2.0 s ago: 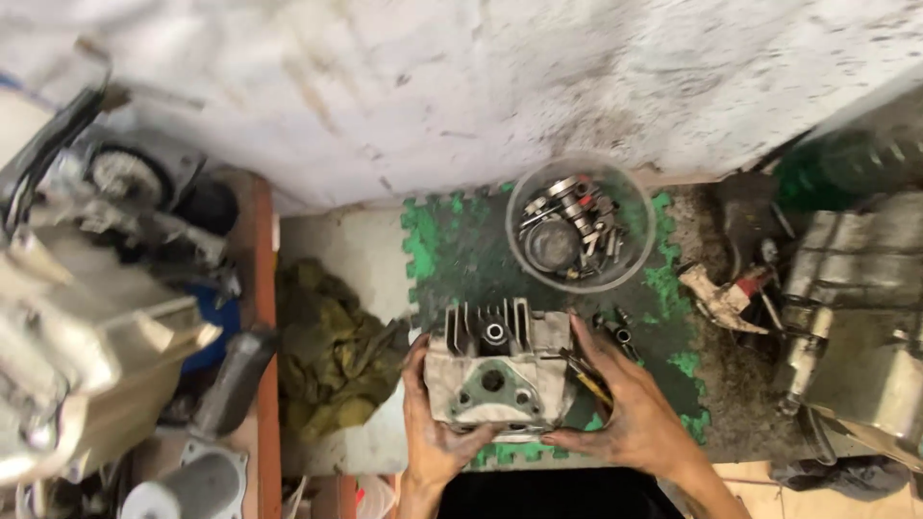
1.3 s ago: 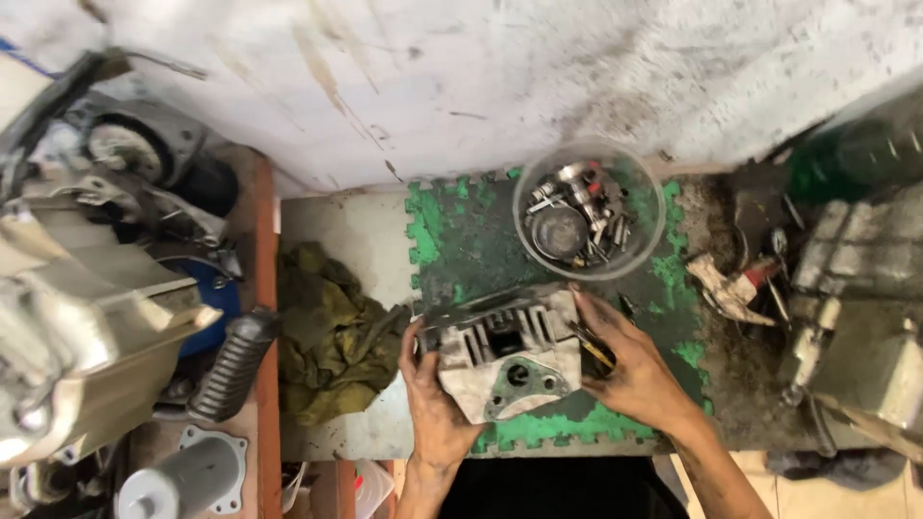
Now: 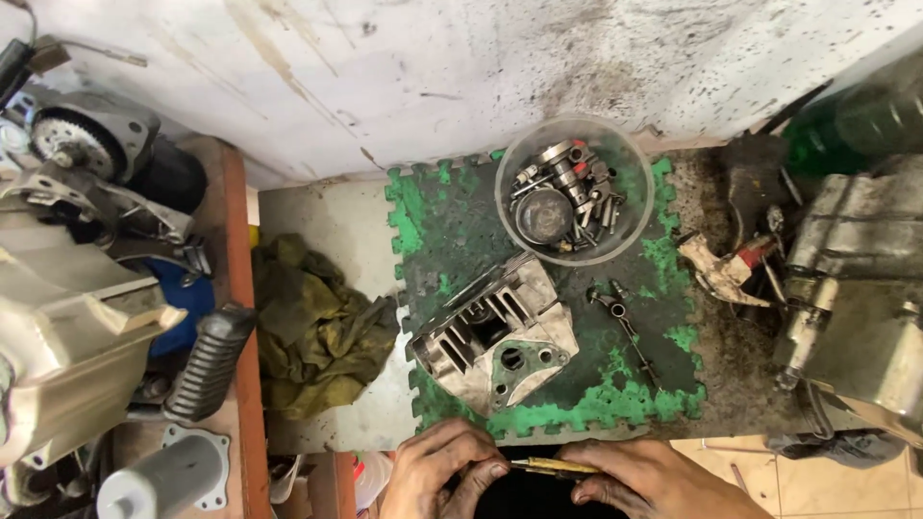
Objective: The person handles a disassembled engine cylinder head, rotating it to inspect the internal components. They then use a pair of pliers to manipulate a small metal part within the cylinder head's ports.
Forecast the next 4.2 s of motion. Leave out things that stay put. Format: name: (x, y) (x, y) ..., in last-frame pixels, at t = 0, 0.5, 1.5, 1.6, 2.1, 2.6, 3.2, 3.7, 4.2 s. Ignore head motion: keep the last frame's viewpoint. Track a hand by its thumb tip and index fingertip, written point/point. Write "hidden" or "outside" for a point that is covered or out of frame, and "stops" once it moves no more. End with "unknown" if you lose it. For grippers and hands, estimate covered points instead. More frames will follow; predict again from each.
yellow utility knife: (567, 467) (568, 456) (627, 421) (625, 426) (632, 432) (624, 426) (613, 443) (624, 430) (634, 412)
left hand: (503, 464)/(493, 461) (496, 456)/(489, 454) (487, 428)/(476, 404) (485, 425)/(473, 403) (496, 424)/(482, 411) (500, 431)/(472, 401) (503, 421)/(478, 403) (494, 425)/(497, 412) (494, 428)/(501, 410)
right hand: (591, 503)/(566, 450) (583, 487)/(571, 454) (569, 434)/(568, 401) (572, 435)/(571, 402) (558, 436)/(554, 396) (543, 436)/(546, 403) (537, 428)/(544, 396) (539, 420)/(550, 394) (543, 420)/(557, 397)

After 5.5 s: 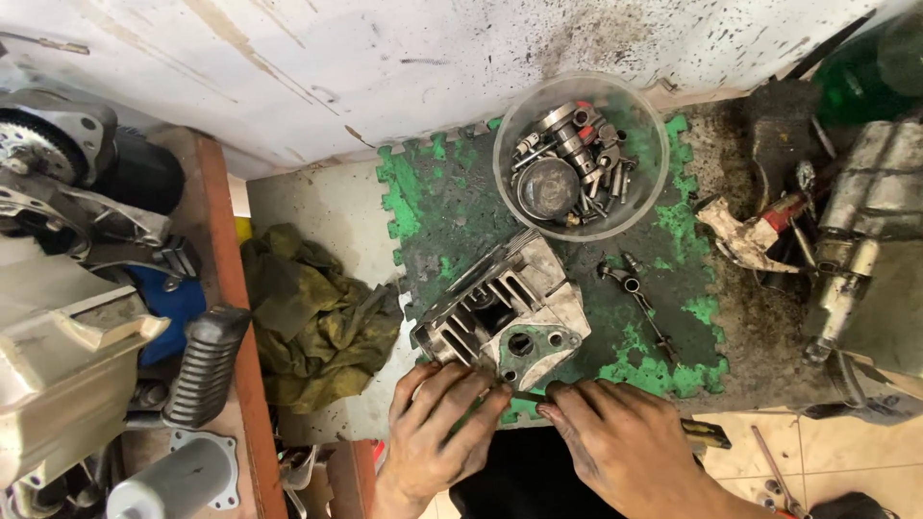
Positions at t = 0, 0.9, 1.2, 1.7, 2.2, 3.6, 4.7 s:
yellow utility knife: (633, 417) (638, 396) (653, 391) (669, 381) (664, 379) (654, 392) (609, 420)
right hand: (555, 422)/(563, 403) (557, 421)/(556, 377) (563, 418)/(560, 370) (581, 411)/(572, 370) (583, 416)/(572, 371) (580, 399)/(585, 368) (547, 423)/(526, 380)

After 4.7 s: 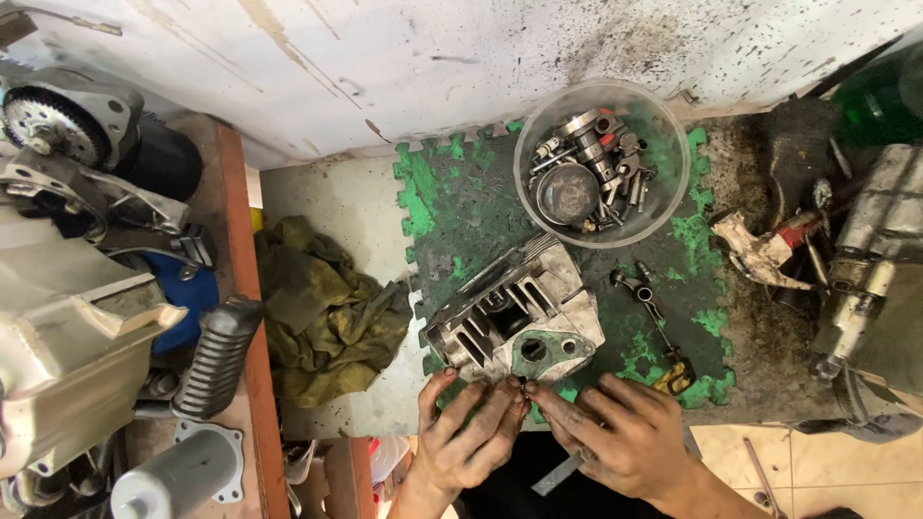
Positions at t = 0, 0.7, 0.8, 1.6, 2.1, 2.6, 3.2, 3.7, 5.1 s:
finned metal engine cylinder head: (516, 319) (513, 319) (515, 319) (508, 319) (498, 314) (504, 317) (504, 320) (508, 320) (510, 326)
yellow utility knife: (620, 422) (620, 423) (619, 426) (649, 418) (663, 443) (651, 405) (681, 419) (666, 417) (681, 377)
left hand: (515, 405)/(516, 404) (515, 410)/(520, 400) (516, 410)/(519, 400) (513, 408)/(510, 390) (503, 404)/(501, 385) (513, 403)/(501, 390) (516, 411)/(502, 400) (513, 416)/(502, 406) outside
right hand: (556, 424)/(536, 380) (562, 413)/(543, 382) (559, 418)/(540, 382) (579, 404)/(579, 364) (598, 416)/(595, 371) (583, 410)/(596, 372) (583, 409)/(614, 401) (576, 408)/(607, 403) (678, 353)/(661, 362)

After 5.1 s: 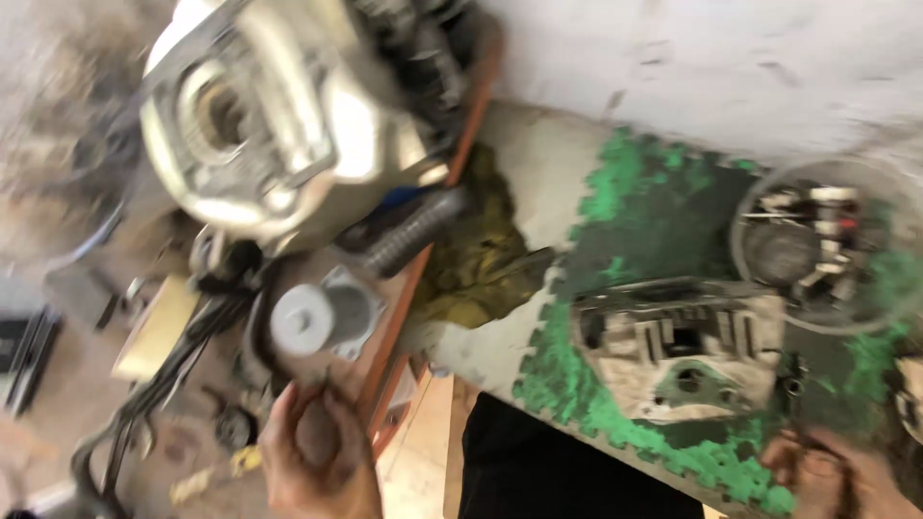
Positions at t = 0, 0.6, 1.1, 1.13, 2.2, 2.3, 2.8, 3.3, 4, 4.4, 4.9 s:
finned metal engine cylinder head: (681, 350) (681, 350) (681, 350) (681, 350) (701, 330) (700, 330) (705, 326) (713, 329) stops
yellow utility knife: (808, 461) (836, 446) (830, 462) (828, 462) (800, 451) (799, 449) (789, 449) (790, 441) (804, 434) (809, 433) outside
left hand: (330, 399)/(292, 394) (746, 411)/(752, 373) (762, 399)/(772, 369) (762, 400)/(771, 370) (743, 406)/(763, 350) (741, 405)/(763, 348) (746, 407)/(765, 360) (745, 403)/(761, 359) (750, 393)/(759, 363) (745, 388)/(759, 361) (724, 408)/(802, 375)
right hand: (813, 435)/(786, 438) (809, 416)/(820, 402) (800, 424)/(808, 406) (797, 425)/(804, 407) (764, 421)/(770, 405) (766, 421)/(773, 405) (754, 425)/(757, 413) (757, 421)/(783, 410) (760, 408)/(785, 416) (762, 410)/(781, 408) (811, 422)/(821, 393)

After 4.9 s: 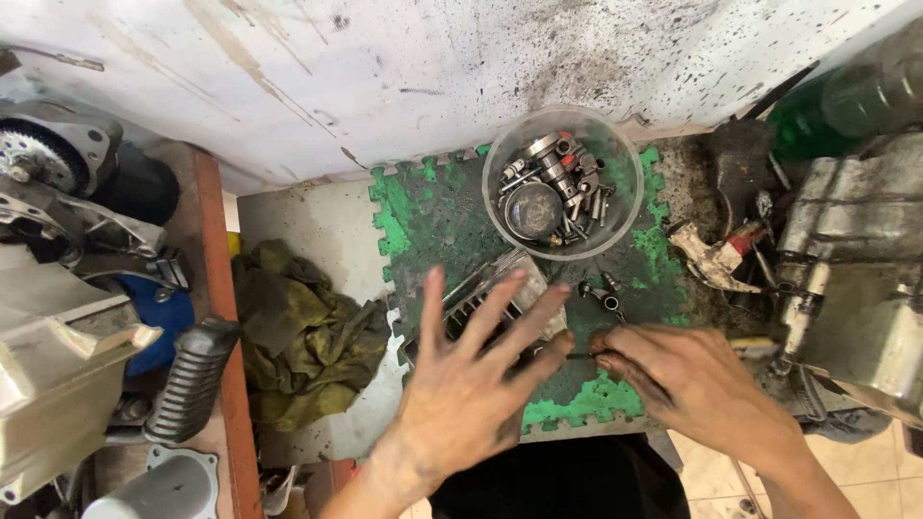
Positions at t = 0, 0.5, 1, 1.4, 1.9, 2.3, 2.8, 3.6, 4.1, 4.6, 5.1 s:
yellow utility knife: (685, 350) (648, 386) (595, 456) (601, 448) (580, 448) (586, 452) (610, 447) (630, 371) (632, 366) (628, 372) (643, 384)
left hand: (523, 392)/(560, 340) (502, 377)/(547, 344) (506, 369)/(547, 331) (506, 380)/(551, 327) (508, 374)/(547, 324) (505, 377)/(548, 321) (506, 382)/(553, 322) (511, 420)/(474, 341) (517, 403)/(470, 339) (519, 398)/(471, 346) (522, 392)/(469, 346)
right hand: (602, 367)/(601, 339) (609, 384)/(608, 362) (564, 398)/(562, 395) (563, 394)/(561, 394) (561, 390)/(560, 397) (561, 395)/(562, 400) (571, 397)/(569, 397) (545, 405)/(550, 319) (544, 398)/(545, 322) (549, 390)/(548, 320) (550, 391)/(551, 327)

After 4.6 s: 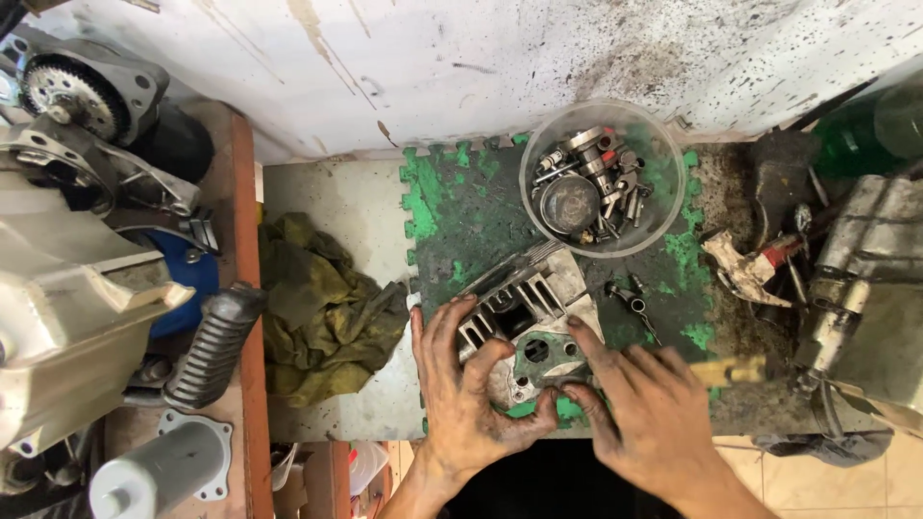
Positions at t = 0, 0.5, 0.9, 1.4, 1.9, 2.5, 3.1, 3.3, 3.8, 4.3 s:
yellow utility knife: (663, 373) (678, 386) (671, 378) (669, 384) (659, 396) (642, 398) (643, 403) (653, 402) (648, 419) (660, 418)
left hand: (545, 392)/(504, 336) (549, 386)/(502, 336) (550, 392)/(508, 339) (548, 385)/(498, 340) (547, 385)/(497, 342) (528, 394)/(507, 345) (525, 388)/(506, 345) (524, 386)/(504, 348) (527, 382)/(504, 351) (515, 381)/(508, 354)
right hand: (575, 385)/(582, 314) (576, 386)/(585, 322) (577, 387)/(584, 294) (577, 389)/(577, 313) (572, 390)/(582, 313) (554, 400)/(577, 303) (562, 398)/(581, 310) (574, 399)/(602, 315) (561, 394)/(583, 314) (568, 387)/(593, 311)

